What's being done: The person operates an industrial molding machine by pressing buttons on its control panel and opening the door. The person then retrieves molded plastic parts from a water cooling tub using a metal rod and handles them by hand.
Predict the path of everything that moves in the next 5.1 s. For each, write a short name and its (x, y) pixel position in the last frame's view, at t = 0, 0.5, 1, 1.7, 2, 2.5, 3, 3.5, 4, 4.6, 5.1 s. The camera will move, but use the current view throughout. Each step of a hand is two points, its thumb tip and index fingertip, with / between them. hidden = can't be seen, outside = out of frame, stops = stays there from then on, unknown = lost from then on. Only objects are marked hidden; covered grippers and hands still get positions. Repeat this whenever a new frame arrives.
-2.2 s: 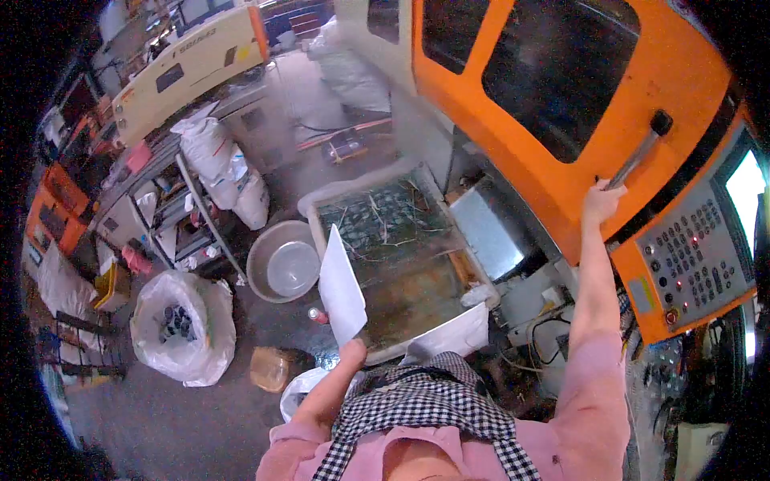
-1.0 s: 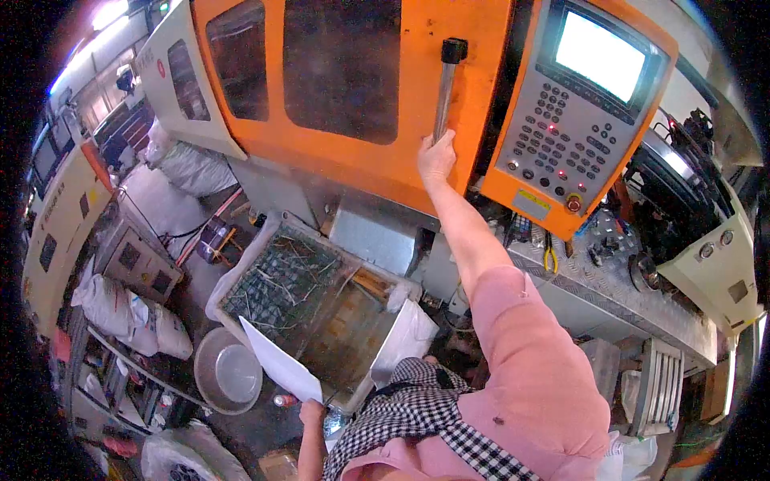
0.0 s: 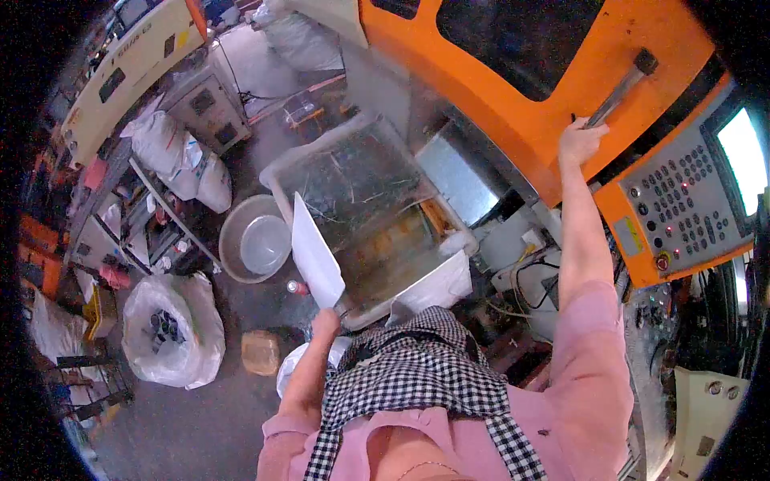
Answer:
long thin metal rod: (344, 313) (344, 311) (343, 311) (343, 323) (345, 319) (393, 276) (406, 266) (409, 255) (416, 251) (406, 253) (370, 277)
left hand: (333, 315)/(332, 317) (333, 315)/(332, 318) (334, 315)/(332, 318) (327, 354)/(325, 352) (323, 353)/(318, 354) (367, 315)/(364, 315) (384, 297)/(383, 295) (386, 289)/(385, 287) (392, 286)/(391, 284) (390, 290)/(389, 291) (354, 324)/(352, 323)

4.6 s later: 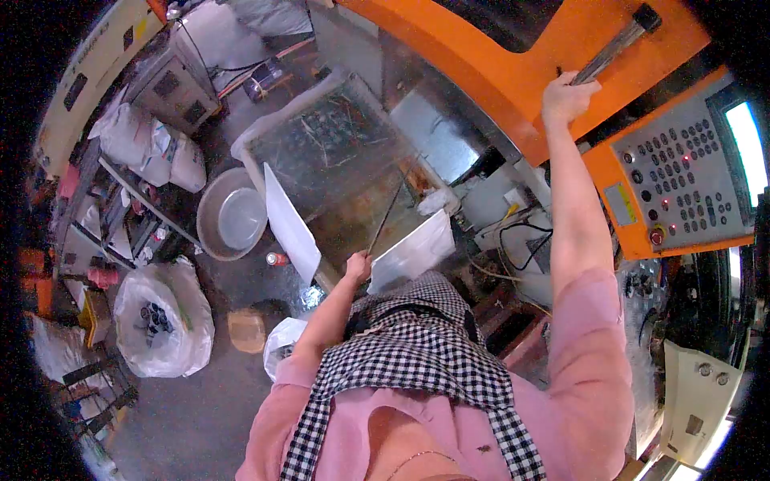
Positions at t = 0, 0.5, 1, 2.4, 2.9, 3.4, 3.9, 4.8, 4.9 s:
long thin metal rod: (385, 219) (349, 247) (347, 256) (326, 246) (325, 217) stops
light blue molded plastic cup with curved handle: hidden (382, 194) (382, 194) (376, 211) (368, 223) (365, 225) (364, 218) (374, 224) (371, 218)
left hand: (371, 257)/(370, 258) (336, 296)/(334, 294) (328, 314)/(327, 310) (352, 319)/(348, 321) (369, 250)/(361, 239) (372, 229)/(367, 216) (373, 222)/(365, 211) (347, 230)/(346, 225) (345, 234)/(343, 229)
right hand: (572, 71)/(587, 81) (566, 67)/(582, 77) (563, 69)/(583, 76) (379, 216)/(380, 204) (370, 215)/(375, 213) (370, 217)/(373, 216) (369, 213)/(375, 208) (368, 215)/(370, 207) (368, 211)/(369, 202)

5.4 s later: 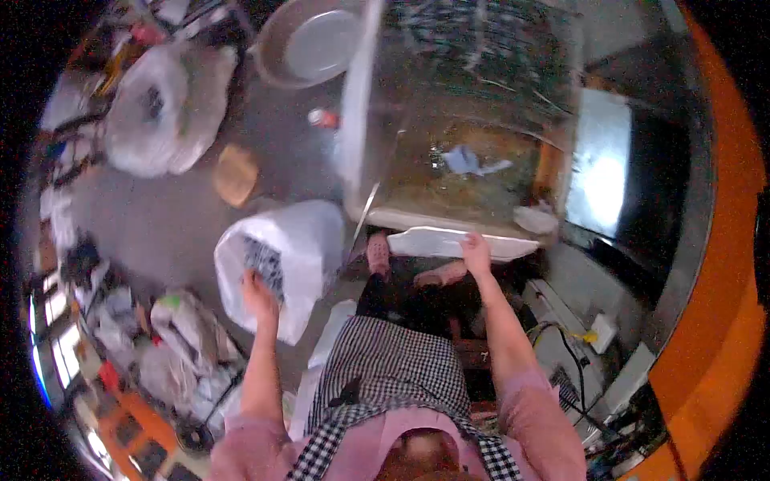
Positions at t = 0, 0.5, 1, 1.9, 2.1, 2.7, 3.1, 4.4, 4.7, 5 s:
long thin metal rod: (366, 210) (362, 219) (373, 212) (429, 197) (487, 174) (504, 264) (504, 239) (483, 144) (490, 173) (490, 170)
light blue molded plastic cup with curved handle: (463, 160) (463, 160) (463, 160) (463, 160) (463, 160) (479, 154) (482, 148) (463, 99) stops
left hand: (260, 279)/(258, 268) (359, 275)/(350, 261) (369, 253)/(355, 242) (414, 315)/(409, 310) (445, 342)/(442, 330) (395, 342)/(389, 335) (384, 330)/(379, 325) (390, 309)/(387, 307) (385, 317)/(381, 315) (388, 316)/(385, 315)
right hand: (462, 240)/(467, 234) (450, 264)/(453, 264) (441, 277)/(446, 274) (414, 282)/(413, 277) (469, 309)/(467, 300) (507, 359)/(512, 347) (512, 315)/(515, 305) (493, 175)/(491, 173) (506, 239)/(507, 231) (503, 229)/(503, 221)

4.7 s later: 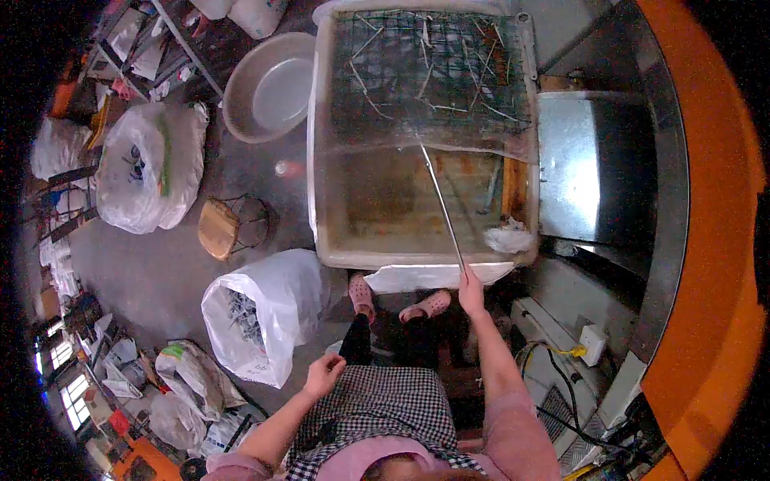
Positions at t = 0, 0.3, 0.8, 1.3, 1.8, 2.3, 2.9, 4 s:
long thin metal rod: (442, 204) (441, 202) (439, 181) (441, 188) (440, 184) (394, 264) (291, 363) hidden
left hand: (343, 363)/(340, 361) (347, 361)/(346, 360) (347, 359)/(345, 357) (345, 361)/(343, 360) (347, 363)/(344, 360) (381, 368)/(372, 346) (268, 388)/(269, 380) (289, 331)/(286, 326)
right hand: (463, 271)/(464, 262) (458, 260)/(460, 252) (449, 215)/(452, 209) (455, 239)/(458, 230) (452, 230)/(454, 223) (376, 313)/(375, 308) (452, 357)/(458, 348) unknown

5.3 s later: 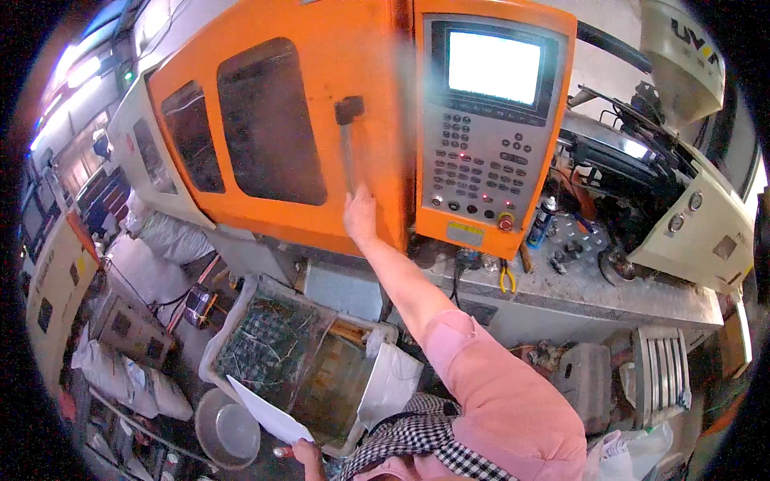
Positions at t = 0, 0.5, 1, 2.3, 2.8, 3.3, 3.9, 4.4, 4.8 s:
left hand: (309, 442)/(305, 445) (306, 442)/(304, 444) (304, 440)/(300, 441) (307, 435)/(305, 438) (308, 436)/(308, 439) (312, 444)/(313, 446) (321, 469)/(323, 469) stops

